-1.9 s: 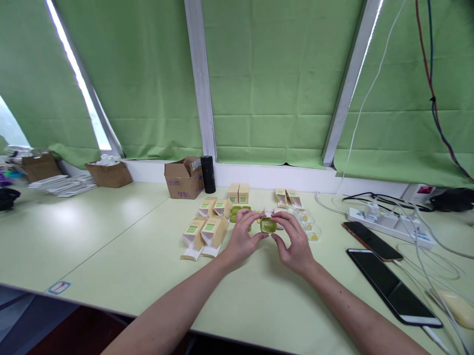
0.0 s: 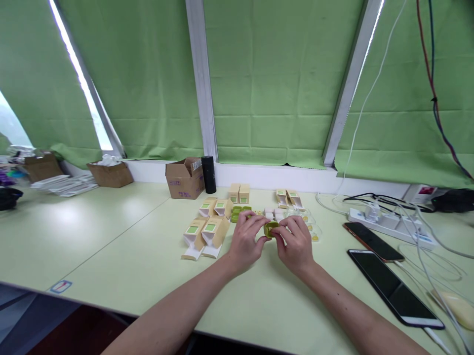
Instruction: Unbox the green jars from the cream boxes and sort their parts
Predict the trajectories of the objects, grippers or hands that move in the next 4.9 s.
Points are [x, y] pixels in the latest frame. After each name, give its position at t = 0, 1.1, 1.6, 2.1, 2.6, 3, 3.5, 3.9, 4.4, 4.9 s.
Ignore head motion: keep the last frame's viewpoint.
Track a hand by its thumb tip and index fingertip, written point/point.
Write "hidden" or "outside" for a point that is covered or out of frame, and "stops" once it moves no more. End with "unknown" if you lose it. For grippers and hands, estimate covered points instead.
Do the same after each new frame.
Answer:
green square jar lid: [270, 230] [269, 228] [265, 224] [247, 208] [242, 206] [242, 205] [249, 211] [240, 200] [236, 210] [235, 226]
small yellow plastic insert: hidden hidden [269, 231] [269, 225] [255, 221] [255, 221] [257, 221] stops
left hand: [268, 234]/[272, 221] [267, 234]/[270, 221] [262, 230]/[264, 216] [249, 214]/[243, 202] [243, 210]/[238, 203] [242, 207]/[240, 208] [246, 211]/[249, 216] [243, 202]/[240, 208] [235, 212]/[237, 217] [236, 226]/[232, 233]
right hand: [278, 230]/[272, 234] [277, 231]/[272, 235] [276, 230]/[272, 234] [273, 222]/[270, 226] [259, 219]/[256, 222] [260, 219]/[257, 222] [261, 245]/[261, 249] [262, 246]/[259, 247] [261, 246]/[257, 246] [260, 246]/[253, 237]

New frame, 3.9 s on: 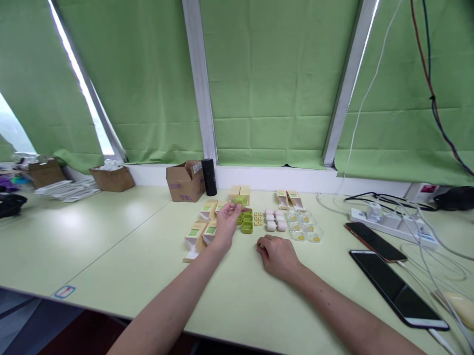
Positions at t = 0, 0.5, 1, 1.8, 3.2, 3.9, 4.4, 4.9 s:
green square jar lid: [241, 202] [237, 212] [236, 228] stops
left hand: [243, 205]/[241, 211] [236, 214]/[238, 219] [237, 228]/[233, 236] [232, 229]/[232, 233] [229, 204]/[230, 199] [239, 201]/[241, 190] [242, 203]/[246, 195] [245, 198]/[250, 190]
right hand: [263, 248]/[261, 250] [262, 248]/[259, 248] [261, 249]/[254, 239] [259, 249]/[252, 236] [262, 250]/[258, 249] stops

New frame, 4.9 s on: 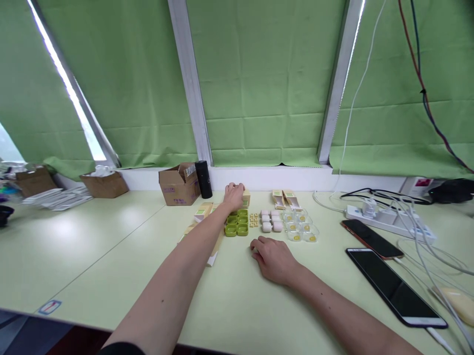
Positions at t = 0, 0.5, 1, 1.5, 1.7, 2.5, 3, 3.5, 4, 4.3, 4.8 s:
cream box with green label: [244, 199] [255, 208] [256, 248] [257, 247] [257, 247] [261, 245] [256, 240] stops
left hand: [240, 199]/[245, 191] [250, 205]/[251, 198] [253, 250]/[256, 241] [248, 247]/[250, 232] [249, 250]/[251, 232] [261, 255]/[257, 234] [255, 248]/[256, 233] [252, 246]/[258, 236] [254, 250]/[259, 237] [252, 250]/[258, 235] [254, 251]/[255, 233]
right hand: [258, 254]/[254, 251] [274, 228]/[271, 229] [274, 235]/[266, 230] [273, 246]/[266, 232] [276, 240]/[268, 230] [276, 234]/[270, 226] [266, 243]/[264, 224] [265, 248]/[259, 225] [266, 250]/[260, 229] [269, 245]/[264, 227] [267, 243]/[266, 226]

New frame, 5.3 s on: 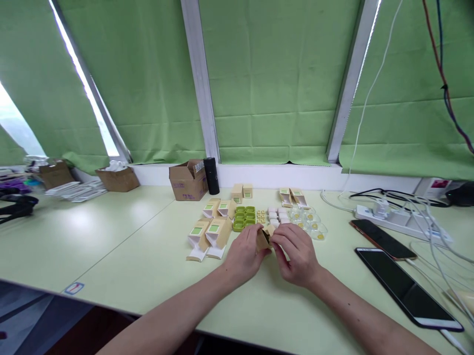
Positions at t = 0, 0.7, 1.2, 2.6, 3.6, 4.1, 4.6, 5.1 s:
cream box with green label: [264, 239] [270, 240] [270, 239] [266, 236] [267, 235] [262, 231] stops
clear jar with green lid: hidden hidden hidden [268, 236] [272, 231] [273, 230] [276, 245] [272, 245]
left hand: [266, 248]/[264, 228] [269, 252]/[265, 238] [270, 253]/[264, 224] [268, 249]/[263, 222] [260, 245]/[270, 224] [257, 240]/[265, 218] [255, 239]/[266, 219] [254, 238]/[266, 220]
right hand: [277, 246]/[270, 244] [282, 233]/[274, 227] [287, 229]/[280, 224] [283, 240]/[270, 238] [277, 234]/[275, 238] [279, 225]/[279, 228] [274, 233]/[282, 238] [271, 232]/[277, 236]

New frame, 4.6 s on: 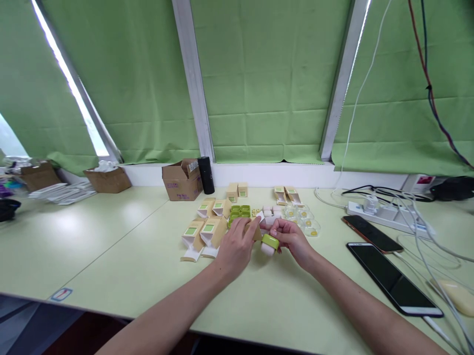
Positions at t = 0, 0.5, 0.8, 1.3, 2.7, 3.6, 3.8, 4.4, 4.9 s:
cream box with green label: [256, 230] [255, 228] [245, 222] [243, 221] [251, 219] [272, 211] [270, 213] [267, 217] [270, 214]
clear jar with green lid: [270, 244] [266, 243] [277, 243] [280, 246] [273, 241] stops
left hand: [249, 238]/[260, 218] [248, 236]/[260, 218] [239, 230]/[249, 210] [241, 230]/[245, 206] [244, 219]/[246, 214] [267, 225]/[265, 208] [267, 226]/[264, 209] [266, 230]/[261, 212] [269, 231]/[262, 213]
right hand: [268, 231]/[276, 236] [265, 231]/[271, 235] [275, 234]/[279, 238] [278, 236]/[277, 239] [273, 229]/[268, 225] [278, 214]/[273, 218] [276, 216]/[272, 217] [274, 220]/[270, 217] [276, 216]/[272, 217]

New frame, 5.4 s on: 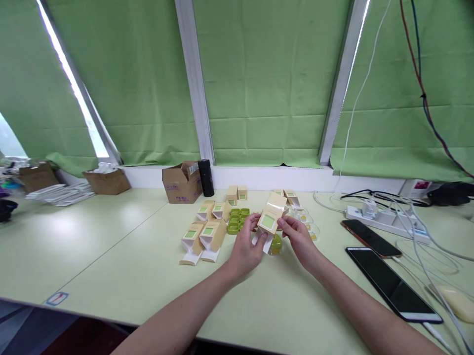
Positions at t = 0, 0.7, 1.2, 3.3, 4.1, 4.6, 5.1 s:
cream box with green label: [270, 217] [269, 220] [271, 221] [265, 216] [259, 191] [265, 197] [266, 196]
left hand: [269, 233]/[263, 217] [271, 232]/[262, 216] [267, 231]/[261, 217] [246, 219]/[254, 213] [263, 185]/[257, 191] [268, 198]/[264, 195] [272, 204]/[270, 201]

